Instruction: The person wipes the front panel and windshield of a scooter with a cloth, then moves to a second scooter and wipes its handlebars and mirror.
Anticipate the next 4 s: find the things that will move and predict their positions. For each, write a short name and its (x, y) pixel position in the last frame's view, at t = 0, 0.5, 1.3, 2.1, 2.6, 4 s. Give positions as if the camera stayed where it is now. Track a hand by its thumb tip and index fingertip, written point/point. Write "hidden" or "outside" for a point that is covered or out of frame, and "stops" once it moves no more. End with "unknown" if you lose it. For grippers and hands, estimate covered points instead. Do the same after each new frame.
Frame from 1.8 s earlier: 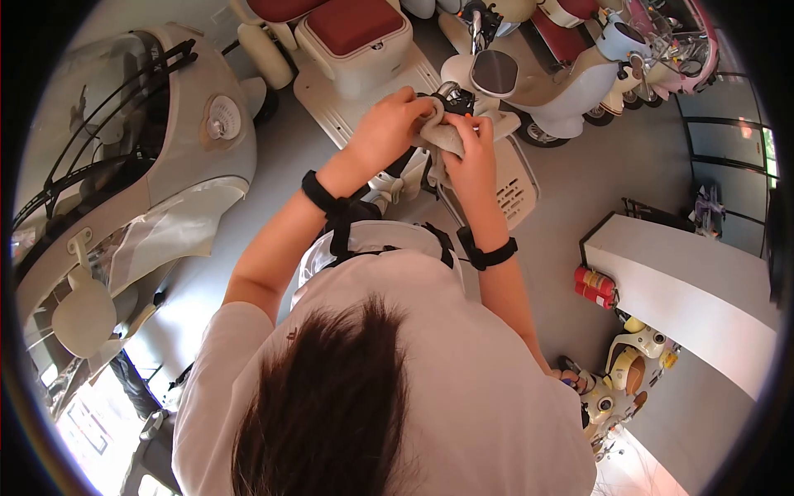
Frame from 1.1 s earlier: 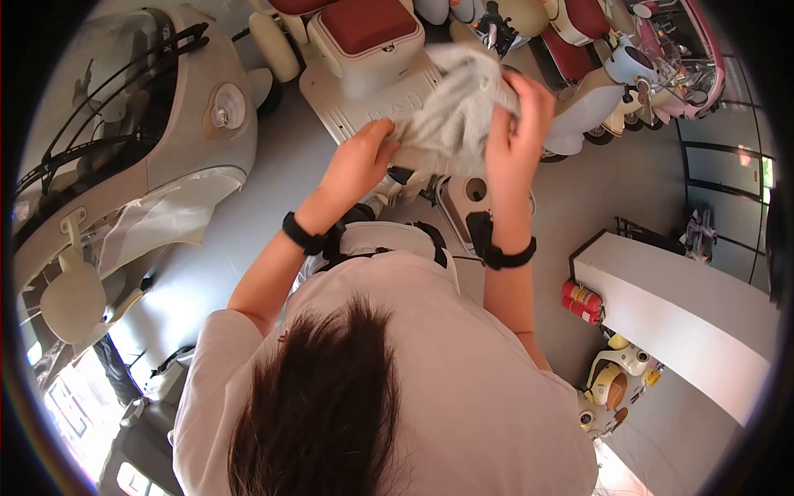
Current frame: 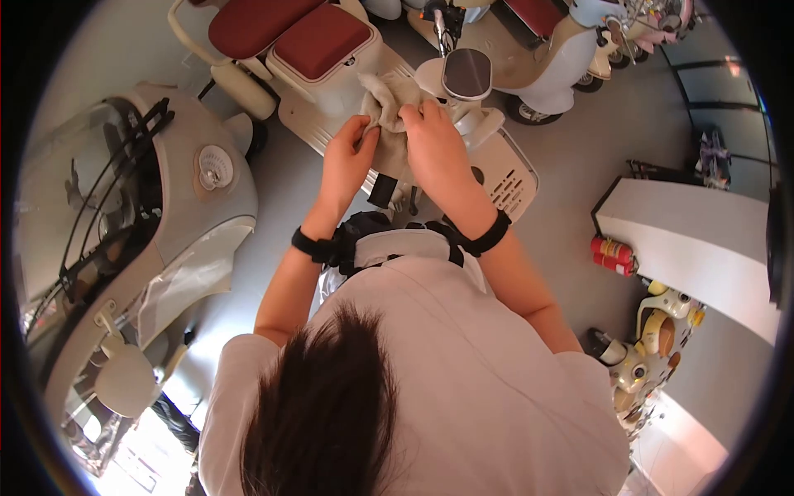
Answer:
beige cleaning cloth: (388, 109) (430, 73) (442, 82) (467, 106) (451, 105) (437, 88)
left hand: (376, 130)/(372, 120) (395, 103)/(401, 93) (423, 95)/(410, 95) (429, 110)/(443, 92) (434, 109)/(441, 96) (427, 101)/(422, 92)
right hand: (417, 131)/(408, 119) (467, 112)/(456, 95) (457, 112)/(450, 95) (488, 150)/(481, 126) (451, 136)/(451, 120) (436, 107)/(447, 94)

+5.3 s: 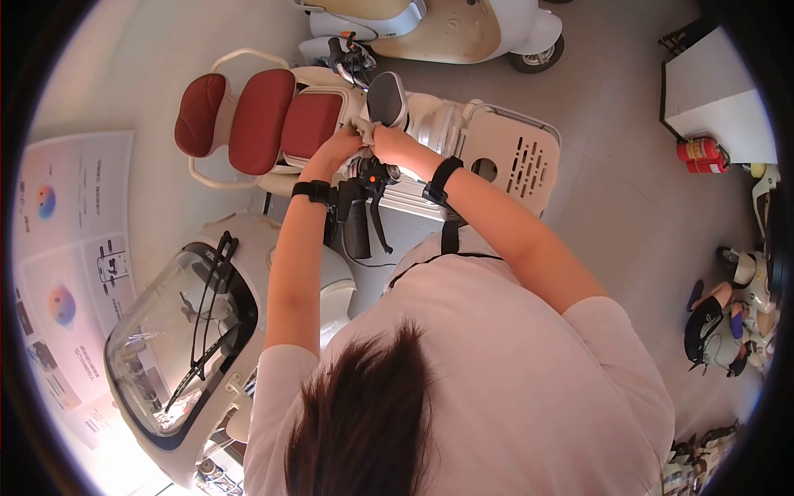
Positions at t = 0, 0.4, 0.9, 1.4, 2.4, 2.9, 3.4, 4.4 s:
beige cleaning cloth: (363, 130) (359, 135) (361, 142) (366, 133) (366, 139) (367, 135) (370, 139) (386, 140)
left hand: (372, 137)/(377, 133) (370, 150)/(365, 150) (368, 152)/(369, 154) (370, 139)/(376, 135) (367, 148)/(368, 154) (368, 144)/(374, 141) (363, 157)/(366, 162) (367, 150)/(360, 152)
right hand: (367, 146)/(376, 138) (366, 150)/(367, 138) (374, 157)/(376, 140) (367, 146)/(372, 136) (366, 151)/(372, 132) (368, 146)/(375, 127) (373, 148)/(373, 126) (396, 164)/(392, 151)

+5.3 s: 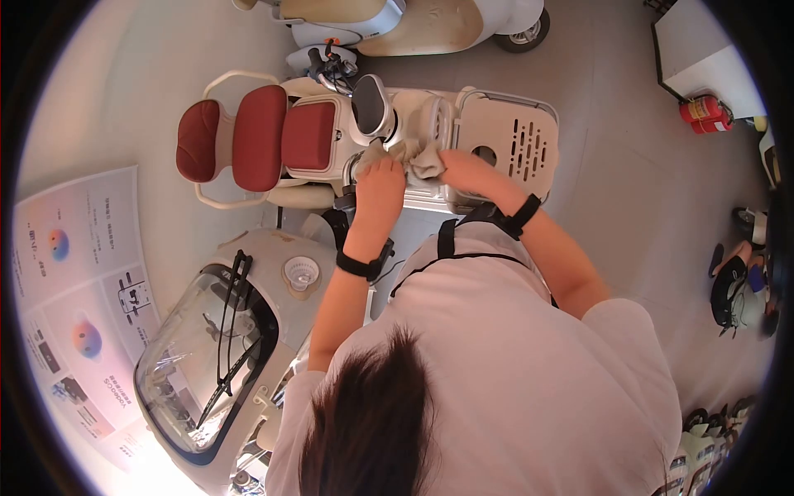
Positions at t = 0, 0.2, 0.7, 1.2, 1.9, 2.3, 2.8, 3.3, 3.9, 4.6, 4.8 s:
beige cleaning cloth: (407, 157) (422, 127) (403, 119) (401, 140) (410, 109) (410, 131) (402, 124) (403, 159) (353, 237) (354, 233) (356, 244)
left hand: (394, 175)/(394, 168) (402, 180)/(403, 171) (427, 163)/(413, 153) (444, 158)/(432, 153) (436, 127)/(418, 118) (434, 153)/(417, 148) (424, 153)/(414, 146) (377, 211)/(377, 195) (346, 262)/(338, 251) (345, 255)/(340, 246) (354, 274)/(347, 260)
right hand: (433, 172)/(434, 163) (448, 128)/(440, 107) (422, 108)/(417, 97) (408, 128)/(407, 121) (419, 100)/(425, 99) (404, 124)/(405, 108) (404, 130)/(406, 118) (431, 163)/(434, 147) (390, 258)/(374, 242) (385, 257)/(369, 227) (387, 267)/(369, 239)

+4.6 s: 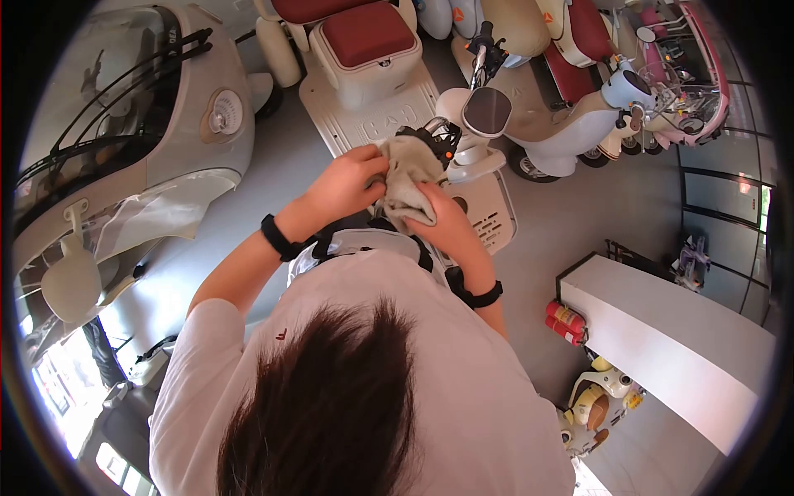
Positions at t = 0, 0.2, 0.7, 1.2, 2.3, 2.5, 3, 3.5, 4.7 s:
beige cleaning cloth: (408, 177) (400, 186) (416, 173) (391, 171) (406, 155) (485, 106) (490, 88) (492, 99) (465, 87)
left hand: (379, 182)/(385, 170) (367, 205)/(376, 188) (386, 169)/(394, 154) (367, 174)/(375, 157) (361, 133)/(382, 114) (428, 84)/(453, 70) (457, 103)/(463, 81) (461, 100)/(452, 106) (442, 108)/(434, 98)
right hand: (405, 221)/(414, 184) (404, 232)/(408, 193) (423, 200)/(428, 170) (393, 198)/(393, 166) (432, 192)/(421, 158) (520, 131)/(512, 97) (482, 103)/(491, 88) (479, 126)/(483, 108) (453, 107)/(457, 91)

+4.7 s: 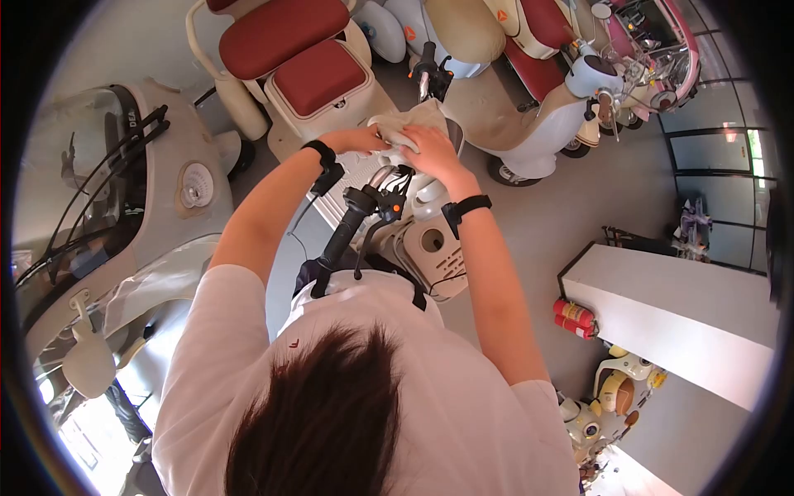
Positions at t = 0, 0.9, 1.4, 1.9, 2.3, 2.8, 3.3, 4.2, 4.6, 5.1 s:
beige cleaning cloth: (409, 125) (417, 130) (437, 134) (435, 134) (437, 148) (435, 139) (437, 144) (405, 184) (404, 202) (374, 257)
left hand: (393, 149)/(387, 138) (394, 144)/(405, 142) (404, 157)/(411, 150) (406, 143)/(412, 142) (395, 158)/(394, 153) (391, 177)/(404, 166) (391, 170)/(395, 161) (392, 180)/(417, 171) (399, 173)/(409, 171) (355, 229)/(372, 232)
right hand: (400, 150)/(403, 131) (396, 150)/(404, 133) (419, 166)/(429, 146) (416, 155)/(424, 135) (407, 166)/(419, 148) (415, 150)/(425, 137) (412, 162)/(418, 142) (386, 187)/(402, 191) (399, 216)/(409, 219) (364, 255)/(376, 255)

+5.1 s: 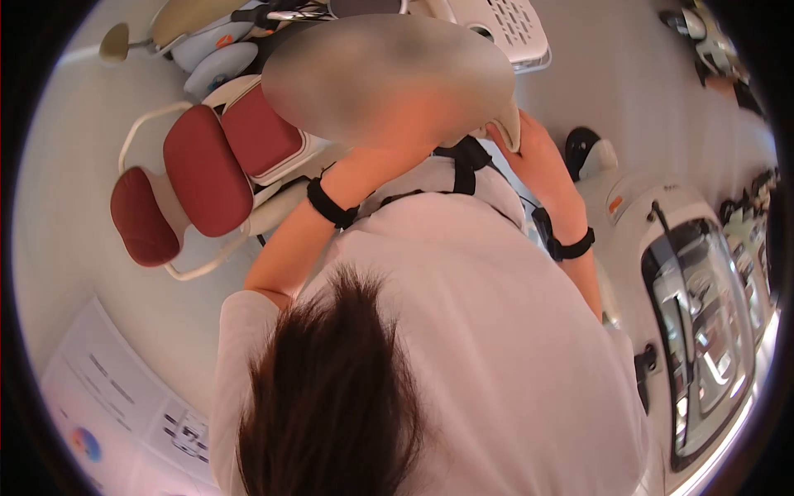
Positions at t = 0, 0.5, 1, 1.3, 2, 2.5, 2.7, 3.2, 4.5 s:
beige cleaning cloth: (495, 114) (508, 139) (494, 143) (486, 146) (431, 109) (501, 156) (516, 167) (428, 111) (472, 150)
left hand: (453, 122)/(465, 105) (450, 155)/(471, 144) (387, 95)/(400, 86) (413, 134)/(435, 128) (386, 112)/(388, 91) (450, 141)/(460, 132) (473, 149)/(489, 144) (385, 89)/(400, 80) (440, 136)/(455, 135)
right hand: (489, 125)/(491, 109) (501, 157)/(513, 143) (442, 137)/(445, 100) (464, 168)/(478, 138) (437, 139)/(442, 106) (506, 185)/(531, 164) (509, 191)/(533, 177) (458, 152)/(455, 120) (464, 170)/(482, 142)

